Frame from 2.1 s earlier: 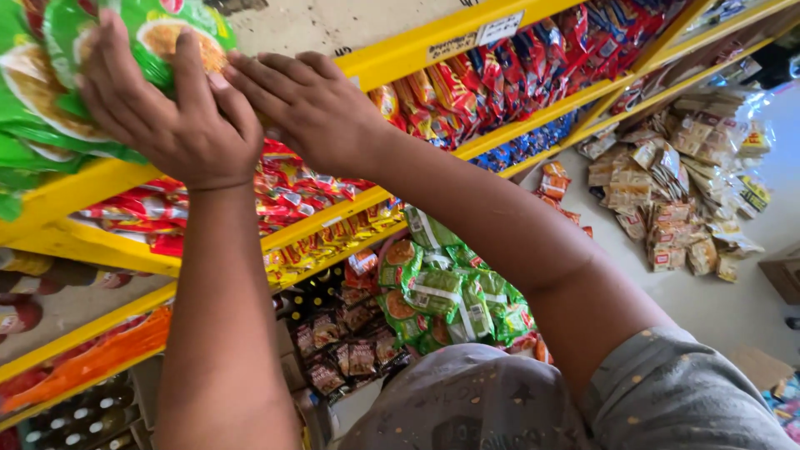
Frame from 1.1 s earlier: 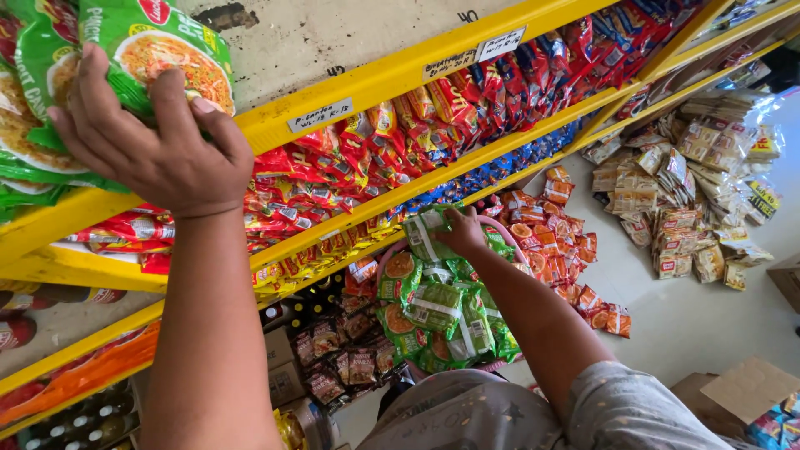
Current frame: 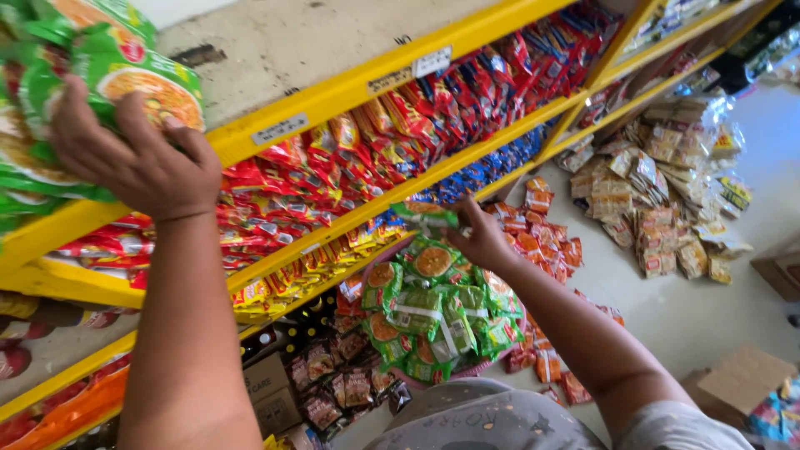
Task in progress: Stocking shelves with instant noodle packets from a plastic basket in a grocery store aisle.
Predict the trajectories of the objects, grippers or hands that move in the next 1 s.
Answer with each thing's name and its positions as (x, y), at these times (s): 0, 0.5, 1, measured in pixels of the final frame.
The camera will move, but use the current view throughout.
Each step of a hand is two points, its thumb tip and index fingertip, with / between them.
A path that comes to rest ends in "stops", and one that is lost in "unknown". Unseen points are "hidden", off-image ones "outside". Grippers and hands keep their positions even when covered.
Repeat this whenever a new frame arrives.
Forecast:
green pancit canton noodle packet: (140, 90) (125, 63) (110, 60)
green pancit canton noodle packet: (426, 217) (381, 185) outside
left hand: (158, 123)/(137, 96) (156, 101)/(124, 76) (146, 98)/(124, 76)
right hand: (444, 233)/(450, 210) (417, 225)/(421, 235) (258, 33)/outside

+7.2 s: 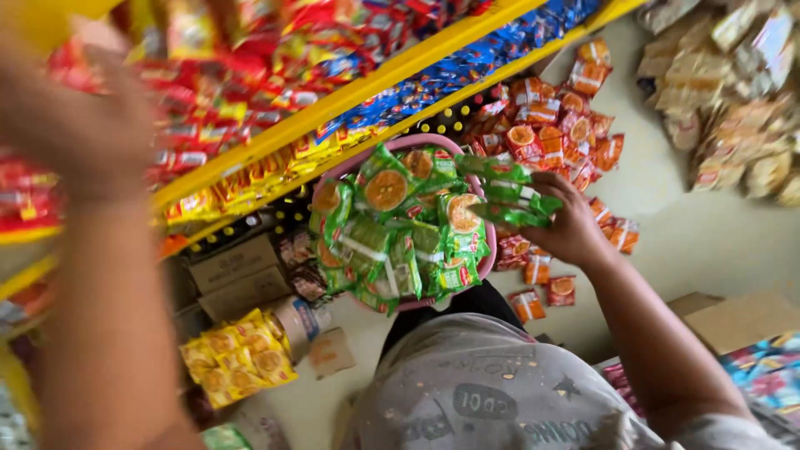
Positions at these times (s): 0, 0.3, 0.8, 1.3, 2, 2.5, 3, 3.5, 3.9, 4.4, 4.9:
green pancit canton noodle packet: (502, 188) (449, 253) (437, 244) (395, 254) (276, 242) (234, 242) outside outside outside stops
green pancit canton noodle packet: (512, 210) (439, 235) (456, 275) (394, 227) (362, 193) (358, 198) (45, 18) outside outside outside hidden
left hand: (85, 67)/outside (338, 241)/(347, 225) (382, 268)/(378, 246) (369, 310)/(348, 271) (223, 322)/(211, 288) (218, 321)/(200, 286) outside outside outside (4, 152)/outside (301, 267)/(294, 246)
right hand: (521, 227)/(526, 188) (474, 252)/(464, 231) (446, 231)/(440, 227) (422, 241)/(399, 240) (383, 220)/(365, 199) (374, 230)/(360, 201) (32, 84)/(21, 15) outside outside outside (329, 229)/(325, 215)

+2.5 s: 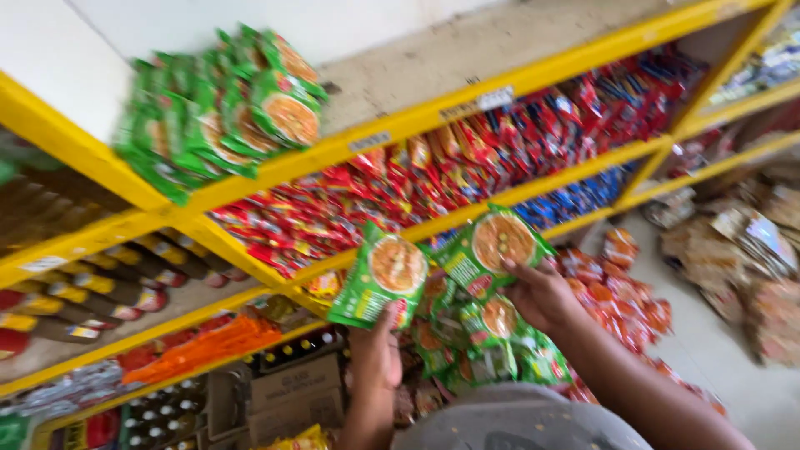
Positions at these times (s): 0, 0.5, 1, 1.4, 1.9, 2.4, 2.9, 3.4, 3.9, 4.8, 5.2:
green pancit canton noodle packet: (385, 278) (316, 147) (289, 110) stops
green pancit canton noodle packet: (495, 249) (423, 122) (326, 54) (268, 37) (281, 51) hidden hidden hidden (292, 61) stops
green pancit canton noodle packet: hidden hidden hidden hidden hidden (480, 323) (481, 334) (482, 328) (478, 318) (446, 316) (430, 315)
left hand: (389, 307)/(372, 289) (331, 182)/(316, 167) (307, 130)/(267, 116) (334, 156)/(307, 125) (353, 171)/(314, 131) (420, 313)/(416, 298) (461, 343)/(442, 329) (474, 341)/(452, 330) (471, 330)/(460, 325) unknown
right hand: (512, 261)/(501, 246) (434, 135)/(431, 118) (338, 68)/(314, 52) (277, 52)/(287, 19) (283, 70)/(299, 50) (465, 272)/(462, 263) (501, 342)/(504, 329) (492, 349)/(494, 329) (493, 353)/(496, 350) (442, 388)/(441, 382) (457, 354)/(449, 344)

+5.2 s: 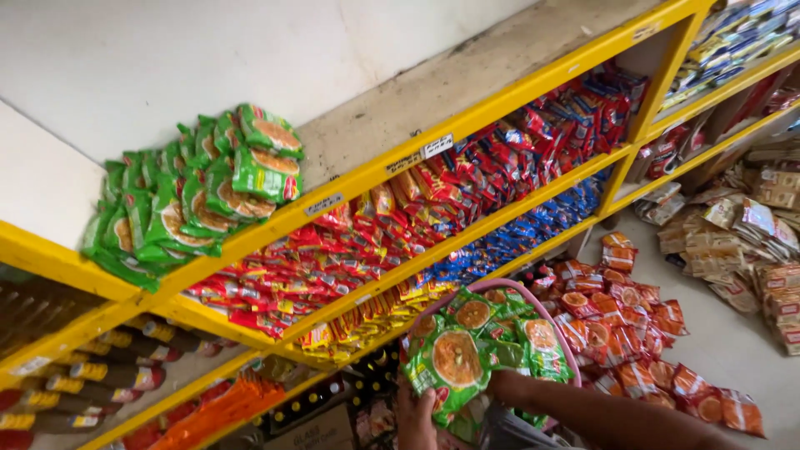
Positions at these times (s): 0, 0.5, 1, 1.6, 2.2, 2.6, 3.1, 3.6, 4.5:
green pancit canton noodle packet: (450, 365) (445, 352) (466, 359) (468, 358) (465, 345) (451, 314) (344, 184) (286, 121) (297, 179)
left hand: (428, 387)/(419, 370) (423, 367)/(414, 360) (424, 370)/(428, 371) (418, 367)/(421, 367) (400, 345)/(411, 344) (440, 338)/(428, 311) (336, 195)/(322, 191) (285, 119)/(268, 108) (280, 194)/(268, 173)
right hand: (485, 399)/(475, 389) (479, 346)/(477, 341) (499, 334)/(498, 341) (502, 323)/(502, 328) (504, 305)/(489, 299) (498, 296)/(474, 297) (370, 241)/(359, 181) (299, 152)/(294, 106) (305, 217)/(299, 153)

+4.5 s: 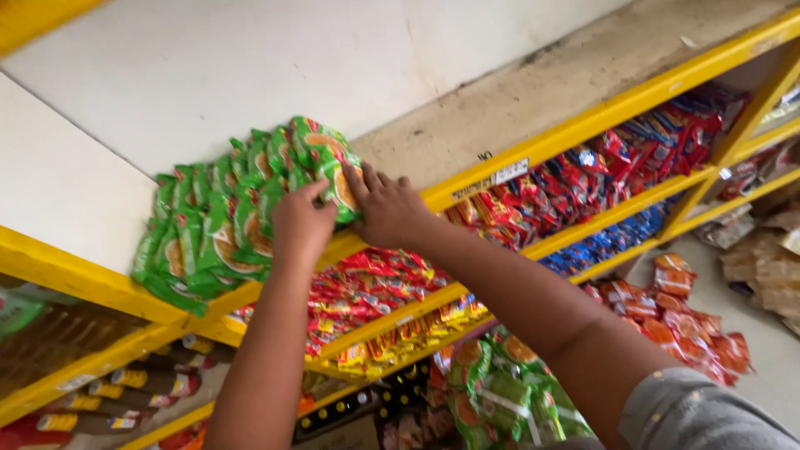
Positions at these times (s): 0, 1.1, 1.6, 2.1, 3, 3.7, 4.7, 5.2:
green pancit canton noodle packet: (340, 184) hidden hidden hidden (339, 218) stops
green pancit canton noodle packet: (500, 333) (500, 333) (500, 333) (507, 369) (515, 338) (520, 369) (533, 388) (501, 409)

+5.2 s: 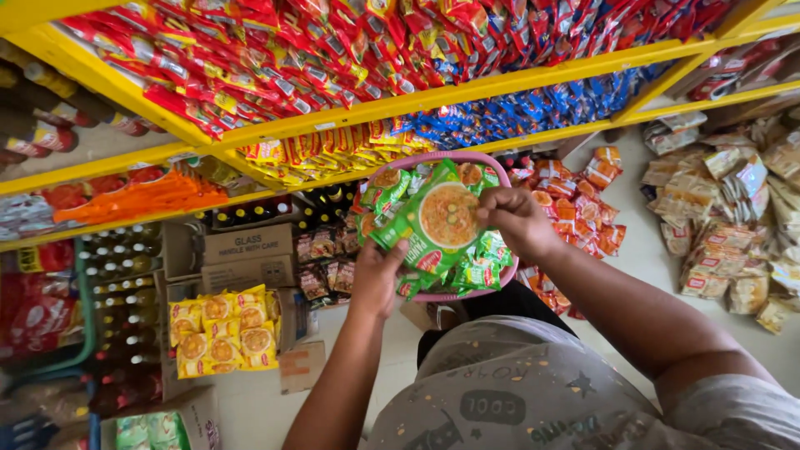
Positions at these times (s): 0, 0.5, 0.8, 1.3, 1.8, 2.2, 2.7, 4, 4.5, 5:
green pancit canton noodle packet: (434, 224) (450, 161) (433, 89) outside outside outside outside hidden hidden hidden
left hand: (404, 243)/(398, 228) (386, 181)/(387, 159) (435, 127)/(414, 108) outside outside outside outside unknown
right hand: (482, 218)/(487, 223) (477, 156)/(470, 143) (467, 108)/(472, 96) outside outside outside outside (534, 148)/(541, 126) (498, 280)/(496, 272) (453, 256)/(457, 225)

